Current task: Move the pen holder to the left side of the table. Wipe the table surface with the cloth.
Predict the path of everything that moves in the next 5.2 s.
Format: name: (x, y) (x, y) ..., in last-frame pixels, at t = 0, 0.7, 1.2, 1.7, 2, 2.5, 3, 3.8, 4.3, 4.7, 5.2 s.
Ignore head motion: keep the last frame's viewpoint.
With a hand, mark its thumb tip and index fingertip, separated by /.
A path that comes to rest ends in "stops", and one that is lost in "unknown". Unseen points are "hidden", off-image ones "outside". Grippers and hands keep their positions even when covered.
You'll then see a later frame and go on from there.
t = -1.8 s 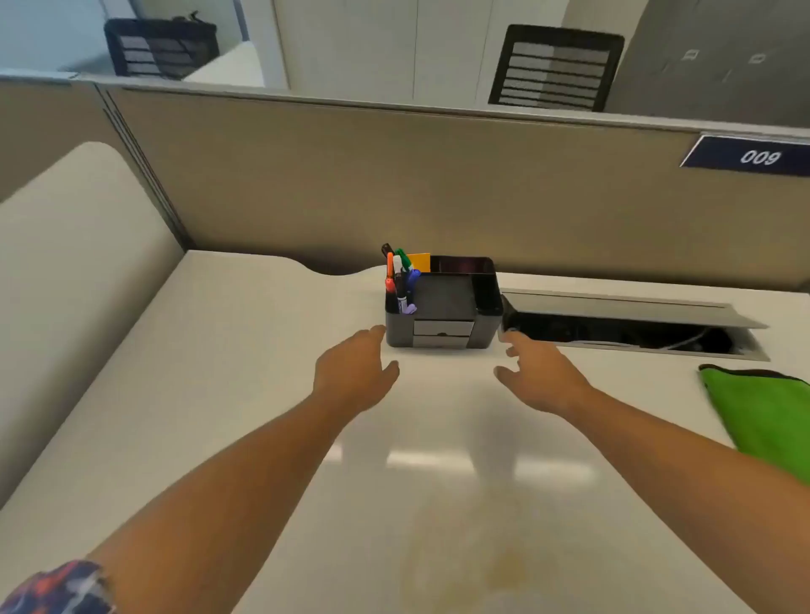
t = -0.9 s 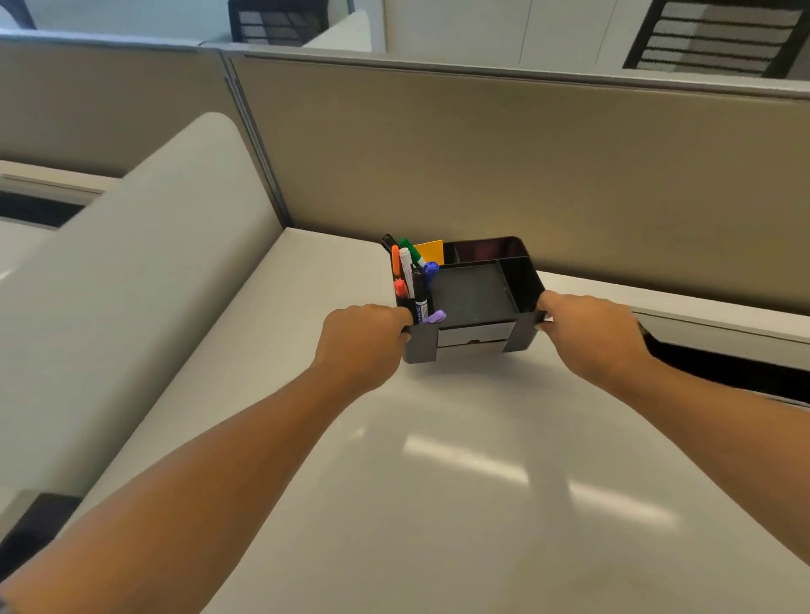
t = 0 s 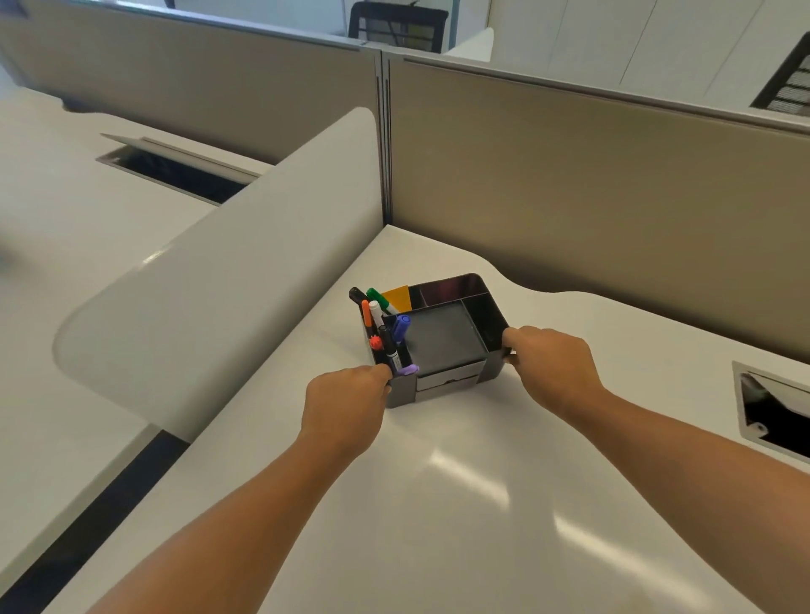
black pen holder with markers: (437, 339) (424, 327) stops
green cloth with black trim: outside outside outside outside outside outside outside (677, 606) outside (658, 613) outside
left hand: (391, 386)/(386, 372) outside/(525, 574) outside outside outside outside outside outside/(449, 558) outside/(450, 561) outside/(452, 563) outside/(429, 539)
right hand: (509, 354)/(509, 350) outside outside outside outside outside outside (596, 564)/(632, 509) outside (582, 605)/(591, 529) outside

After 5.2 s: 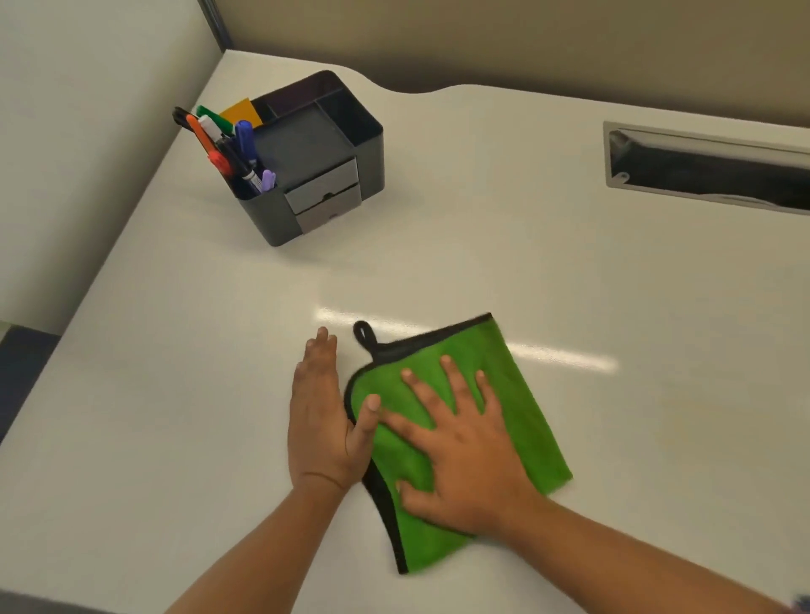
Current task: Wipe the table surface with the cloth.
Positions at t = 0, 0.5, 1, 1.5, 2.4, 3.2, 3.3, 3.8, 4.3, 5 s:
green cloth with black trim: (456, 437) (520, 351) (753, 590) (694, 398) (663, 498) (622, 444) (669, 521) (795, 383) (741, 561) (590, 448)
left hand: (371, 384)/(332, 336) (379, 384)/(354, 340) (396, 410)/(369, 370) (394, 408)/(368, 369) stops
right hand: (396, 484)/(379, 408) (462, 373)/(463, 313) (659, 597)/(669, 501) (613, 405)/(624, 337) (614, 528)/(608, 444) (568, 487)/(564, 411) (614, 573)/(603, 484) (709, 358)/(730, 326) (664, 588)/(664, 498) (528, 480)/(525, 409)

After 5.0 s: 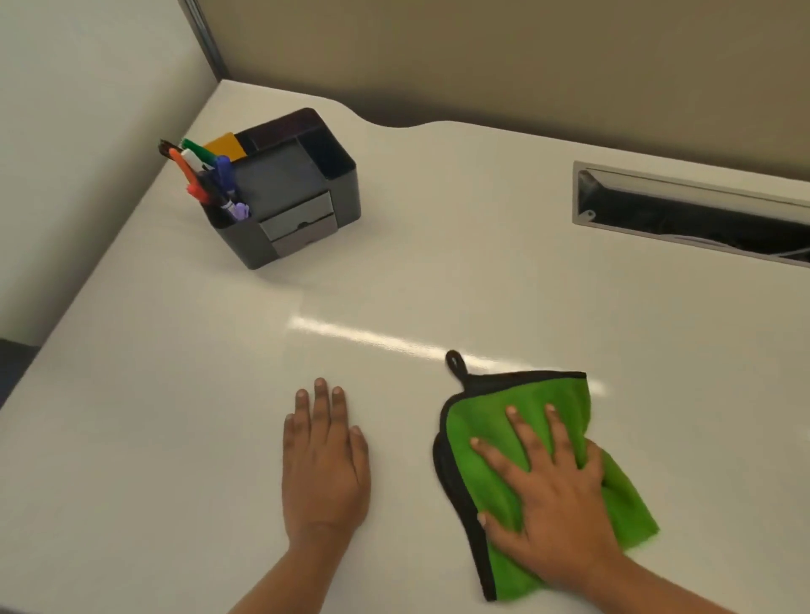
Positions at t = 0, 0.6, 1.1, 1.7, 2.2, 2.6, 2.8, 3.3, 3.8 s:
green cloth with black trim: (537, 479) (435, 357) (434, 288) (467, 346) (599, 471) (506, 440) (608, 545) (561, 455) (737, 429)
right hand: (478, 507)/(480, 436) (382, 390)/(373, 335) (368, 308)/(372, 262) (408, 377)/(407, 325) (559, 506)/(553, 433) (483, 482)/(487, 415) (589, 594)/(581, 507) (548, 496)/(557, 424) (698, 419)/(728, 377)

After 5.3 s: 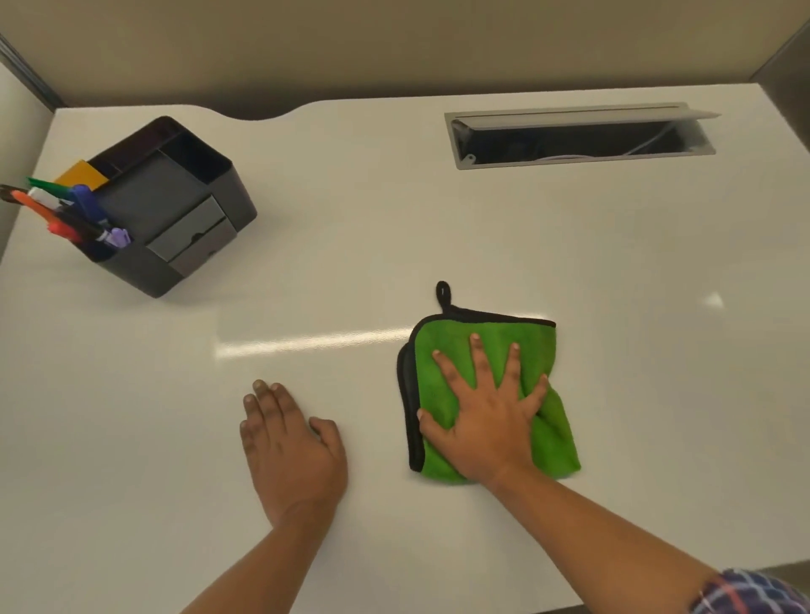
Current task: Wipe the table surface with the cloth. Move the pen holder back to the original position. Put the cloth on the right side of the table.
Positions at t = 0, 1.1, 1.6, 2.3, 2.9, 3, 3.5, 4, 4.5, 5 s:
black pen holder with markers: (159, 208) (159, 208) (166, 206) (365, 121) (392, 128) stops
green cloth with black trim: (489, 396) (477, 359) (477, 359) (477, 359) (477, 359) (477, 359) (484, 401) (486, 396) (596, 423) (784, 313)
left hand: (310, 423)/(271, 392) (139, 280)/(52, 242) (124, 262)/(122, 266) (313, 153)/(310, 156) (350, 182)/(328, 153) (360, 248)/(336, 222) (442, 449)/(412, 432) (440, 450)/(433, 452) (559, 460)/(554, 447) (801, 307)/(775, 288)
right hand: (418, 411)/(438, 354) (281, 226)/(268, 190) (242, 181)/(241, 178) (429, 139)/(439, 141) (465, 168)/(485, 124) (489, 229)/(503, 197) (554, 441)/(575, 439) (544, 438)/(539, 438) (707, 428)/(678, 405) outside

